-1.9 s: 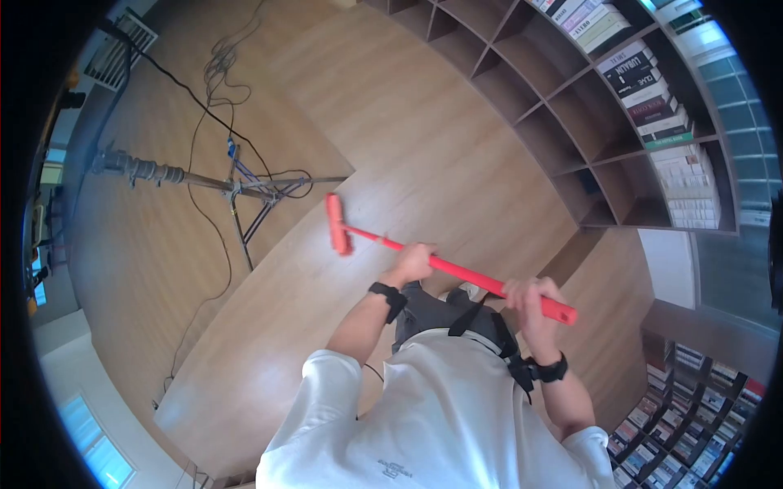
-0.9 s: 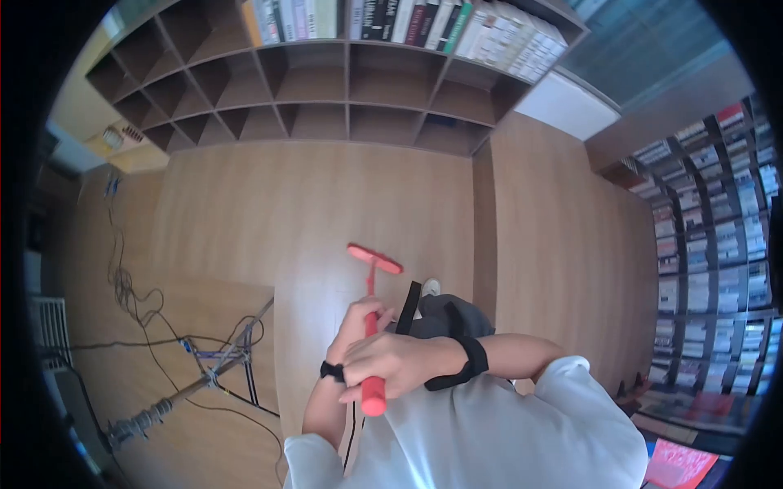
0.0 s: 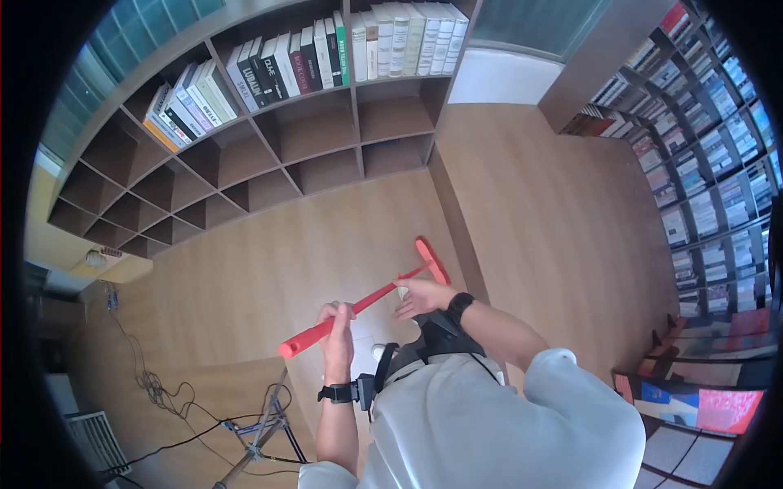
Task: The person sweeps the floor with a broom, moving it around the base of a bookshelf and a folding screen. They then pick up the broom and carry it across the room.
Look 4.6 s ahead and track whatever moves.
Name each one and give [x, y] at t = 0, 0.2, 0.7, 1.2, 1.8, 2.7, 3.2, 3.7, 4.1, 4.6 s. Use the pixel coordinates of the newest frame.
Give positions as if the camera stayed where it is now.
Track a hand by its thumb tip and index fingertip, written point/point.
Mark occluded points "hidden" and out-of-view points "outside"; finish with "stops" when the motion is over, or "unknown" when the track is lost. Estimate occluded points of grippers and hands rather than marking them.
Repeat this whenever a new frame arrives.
red long-handled broom: [367, 302] [388, 273] [370, 253] [334, 252] [223, 299] [205, 234] [163, 249] [153, 252] [128, 291] [103, 301]
left hand: [343, 306]/[342, 321] [384, 255]/[378, 274] [386, 235]/[378, 249] [327, 260]/[304, 278] [197, 300]/[189, 319] [168, 226]/[162, 240] [140, 230]/[132, 240] [122, 251]/[118, 263] [99, 283]/[96, 294] [87, 280]/[85, 287]
right hand: [393, 281]/[394, 304] [399, 281]/[395, 277] [368, 261]/[363, 262] [341, 245]/[340, 244] [240, 296]/[240, 295] [235, 243]/[233, 241] [182, 265]/[181, 266] [174, 254]/[175, 256] [151, 291]/[150, 291] [118, 312]/[117, 309]

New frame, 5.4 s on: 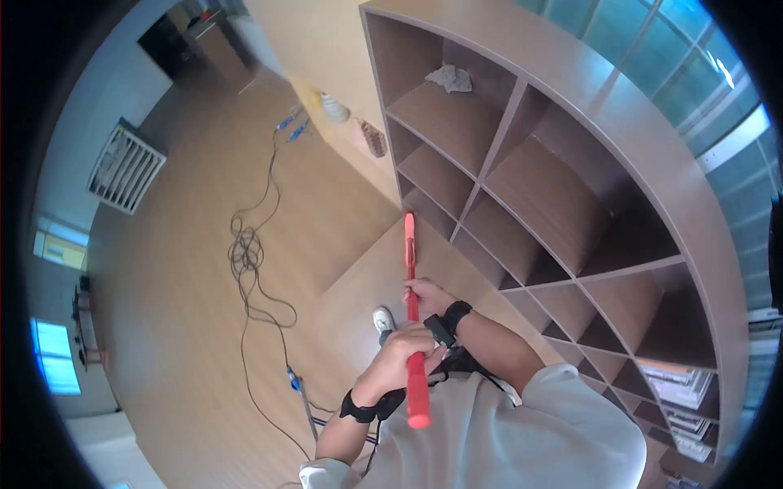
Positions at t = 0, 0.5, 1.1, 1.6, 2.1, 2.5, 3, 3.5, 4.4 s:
red long-handled broom: [412, 302] [342, 248] [320, 121] [355, 143] [367, 151] [368, 166] hidden hidden hidden
left hand: [442, 351]/[421, 357] [332, 255]/[310, 265] [317, 108]/[308, 121] [360, 122]/[355, 127] [377, 130]/[374, 133] [370, 168]/[360, 157] [449, 242]/[445, 240] [501, 309]/[499, 304] [623, 414]/[619, 412]
right hand: [401, 283]/[403, 284] [344, 243]/[344, 246] [416, 190]/[411, 198] [454, 309]/[450, 311] [425, 330]/[418, 335] [414, 359]/[403, 361] [405, 405]/[402, 407] [476, 445]/[473, 442] [534, 482]/[530, 483]

